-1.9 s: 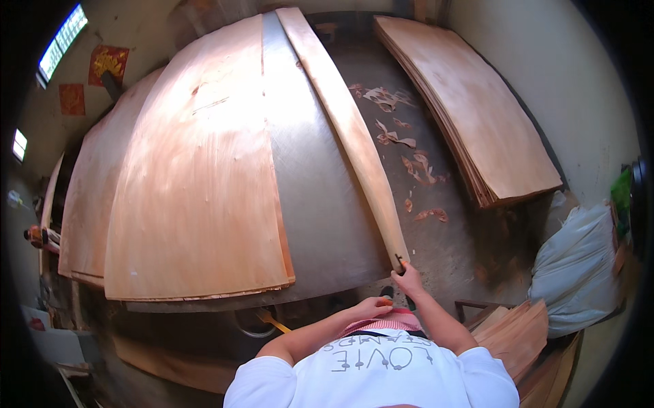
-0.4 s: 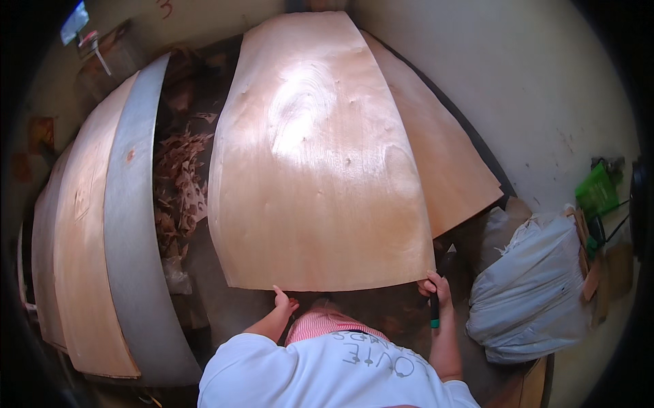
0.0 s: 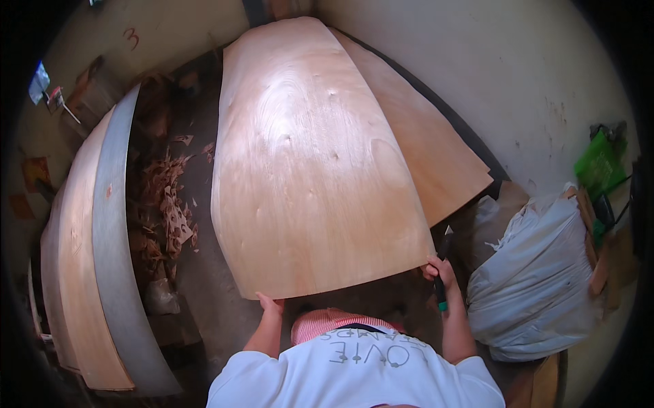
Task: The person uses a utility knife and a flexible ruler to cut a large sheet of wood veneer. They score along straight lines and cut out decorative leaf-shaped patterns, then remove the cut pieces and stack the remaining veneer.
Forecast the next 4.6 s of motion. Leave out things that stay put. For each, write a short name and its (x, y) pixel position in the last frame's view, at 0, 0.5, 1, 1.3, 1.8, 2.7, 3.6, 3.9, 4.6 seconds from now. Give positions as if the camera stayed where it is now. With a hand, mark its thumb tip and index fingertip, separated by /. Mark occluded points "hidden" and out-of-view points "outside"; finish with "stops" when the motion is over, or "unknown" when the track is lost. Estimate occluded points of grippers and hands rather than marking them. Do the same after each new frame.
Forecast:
large wood veneer sheet: (307, 153) (382, 139) (380, 122) (378, 121) (376, 148) (359, 174) (370, 170) (383, 176) (376, 138)
black utility knife: (440, 280) (496, 229) (496, 184) (494, 186) (493, 184) (481, 197) (480, 201) (479, 206) hidden
left hand: (255, 291)/(267, 284) (305, 279)/(307, 273) (352, 252)/(359, 256) (364, 250)/(370, 252) (383, 245)/(387, 244) (382, 251)/(384, 252) (383, 262)/(387, 263) (393, 249)/(396, 252) (383, 246)/(389, 248)
right hand: (428, 256)/(427, 261) (485, 216)/(488, 222) (489, 188)/(491, 190) (488, 188)/(490, 190) (483, 179)/(483, 178) (472, 193)/(475, 190) (472, 196)/(475, 195) (471, 200)/(475, 196) (513, 213)/(516, 214)

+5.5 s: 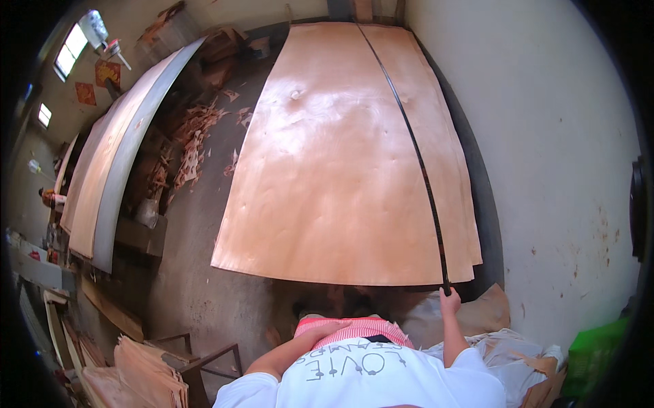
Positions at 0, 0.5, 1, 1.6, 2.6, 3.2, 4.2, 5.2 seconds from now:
large wood veneer sheet: (107, 153) (107, 153) (107, 153) (107, 153) (82, 207) (86, 205) (75, 205) (91, 203)
black utility knife: hidden (379, 271) (271, 249) (178, 226) (125, 211) (127, 213) (130, 214) (120, 211)
long thin black rod: (417, 148) (302, 143) (201, 163) (140, 166) (105, 165) (109, 164) (113, 162) (106, 162)
left hand: (348, 321)/(351, 331) (287, 329)/(294, 338) (214, 321)/(216, 318) (156, 291)/(163, 292) (95, 255)/(91, 255) (91, 253)/(92, 256) (72, 240)/(73, 241) (116, 246)/(118, 245)
right hand: (442, 289)/(447, 292) (366, 277)/(375, 278) (261, 256)/(270, 259) (171, 227)/(178, 228) (124, 206)/(125, 210) (126, 209)/(127, 212) (130, 210)/(130, 213) (119, 205)/(120, 209)

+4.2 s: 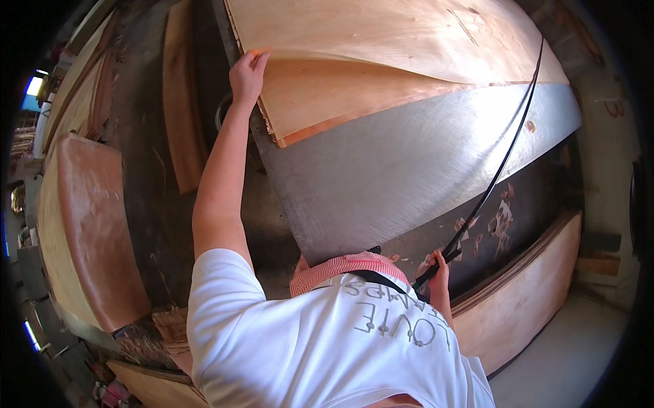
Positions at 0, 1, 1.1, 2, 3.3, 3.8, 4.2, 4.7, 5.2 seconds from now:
large wood veneer sheet: (393, 31) (394, 65) (395, 62) (383, 38) (383, 38) (475, 43) (470, 39) (475, 40) (490, 77)
black utility knife: (437, 266) (443, 261) (443, 254) (435, 262) (528, 190) (529, 132) (537, 130) (545, 114) (544, 172)
long thin black rod: (509, 153) (517, 151) (520, 142) (478, 96) (399, 45) stops
left hand: (271, 53)/(266, 53) (372, 258)/(373, 255) (379, 259)/(378, 256) (351, 182)/(342, 166) (521, 184)/(516, 182) (515, 144)/(514, 158) (505, 130)/(502, 130) (506, 138)/(500, 137) (486, 197)/(483, 197)
right hand: (439, 253)/(435, 255) (451, 246)/(443, 246) (451, 239)/(442, 238) (431, 264)/(427, 262) (526, 195)/(529, 189) (532, 139)/(530, 132) (538, 130)/(535, 133) (544, 107)/(543, 111) (543, 163)/(541, 167)

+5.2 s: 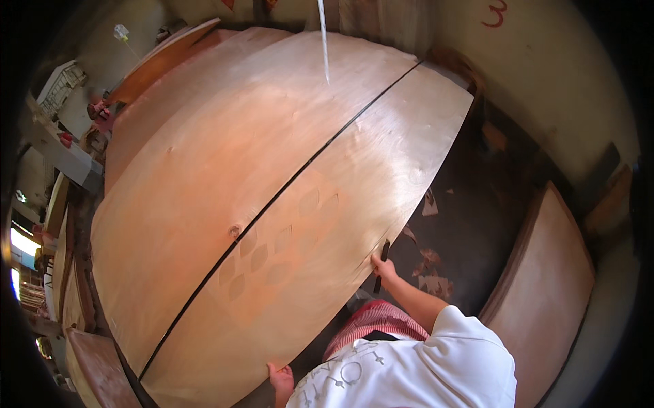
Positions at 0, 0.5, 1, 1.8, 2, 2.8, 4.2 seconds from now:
large wood veneer sheet: (261, 199) (253, 187) stops
black utility knife: (381, 265) (396, 280) (371, 244) (385, 18) (368, 22) (424, 40) (452, 214)
long thin black rod: (271, 202) (271, 202) (346, 176) (227, 168) (256, 123) stops
white tape strip: (324, 43) (324, 43) (324, 43) (324, 43) (324, 43) (421, 54) (418, 229)
left hand: (267, 362)/(274, 358) (272, 337)/(288, 337) (240, 306)/(254, 303) (197, 225)/(207, 223) (212, 224)/(220, 223) (303, 275)/(288, 255) (428, 226)/(427, 224)
right hand: (372, 255)/(374, 261) (385, 276)/(382, 279) (366, 249)/(362, 252) outside outside/(343, 2) (415, 3)/(423, 10) (447, 220)/(442, 219)

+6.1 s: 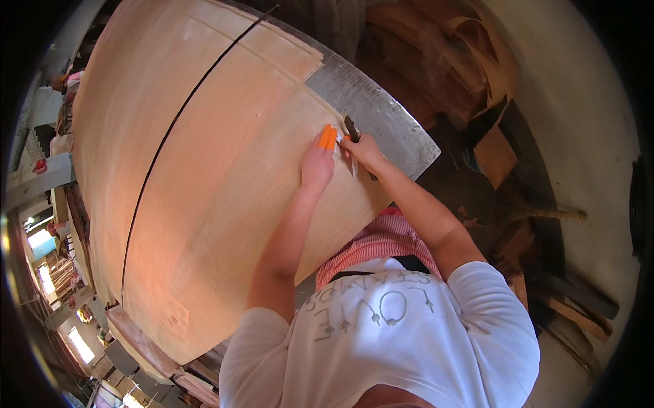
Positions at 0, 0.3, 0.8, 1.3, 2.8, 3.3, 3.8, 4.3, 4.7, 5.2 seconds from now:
black utility knife: (357, 141) (369, 136) (325, 104) (330, 108) (363, 172) (301, 69) (278, 48) (274, 12) (250, 20) (254, 17)
white tape strip: (342, 145) (356, 143) (307, 100) (319, 112) (343, 171) (287, 73) (268, 49) (272, 18) (243, 22) (250, 18)
left hand: (331, 154)/(330, 136) (332, 156)/(335, 138) (294, 117)/(280, 99) (298, 117)/(303, 100) (313, 275)/(291, 261) (242, 113)/(222, 101) (251, 58)/(247, 43) (249, 54)/(243, 41) (249, 55)/(240, 45) (245, 50)/(231, 41)
right hand: (342, 143)/(345, 148) (365, 146)/(372, 148) (307, 102)/(307, 108) (321, 113)/(327, 115) (349, 171)/(349, 176) (285, 72)/(288, 78) (266, 47)/(267, 52) (266, 19)/(269, 22) (236, 23)/(241, 26) (240, 22)/(245, 25)

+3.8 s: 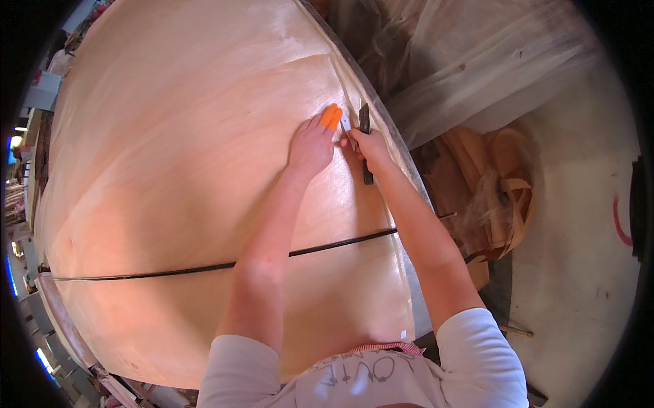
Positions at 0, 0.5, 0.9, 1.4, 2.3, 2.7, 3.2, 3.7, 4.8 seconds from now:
black utility knife: (366, 141) (392, 96) (344, 73) (347, 70) (389, 117) (428, 197) (415, 231) (407, 305) (357, 386)
white tape strip: (345, 126) (374, 93) (328, 65) (335, 62) (325, 75) (324, 67) (324, 67) (324, 67) hidden
left hand: (330, 137)/(336, 113) (332, 132)/(333, 109) (330, 132)/(325, 109) (329, 122)/(318, 98) (317, 70)/(313, 68) (316, 75)/(313, 69) (331, 85)/(324, 65) (277, 198)/(268, 169) (311, 399)/(298, 395)
right hand: (352, 131)/(350, 136) (377, 99)/(377, 104) (325, 65)/(329, 73) (326, 64)/(330, 71) (374, 104)/(370, 114) (422, 184)/(413, 192) (409, 221)/(399, 226) (397, 295)/(388, 295) (356, 390)/(353, 386)

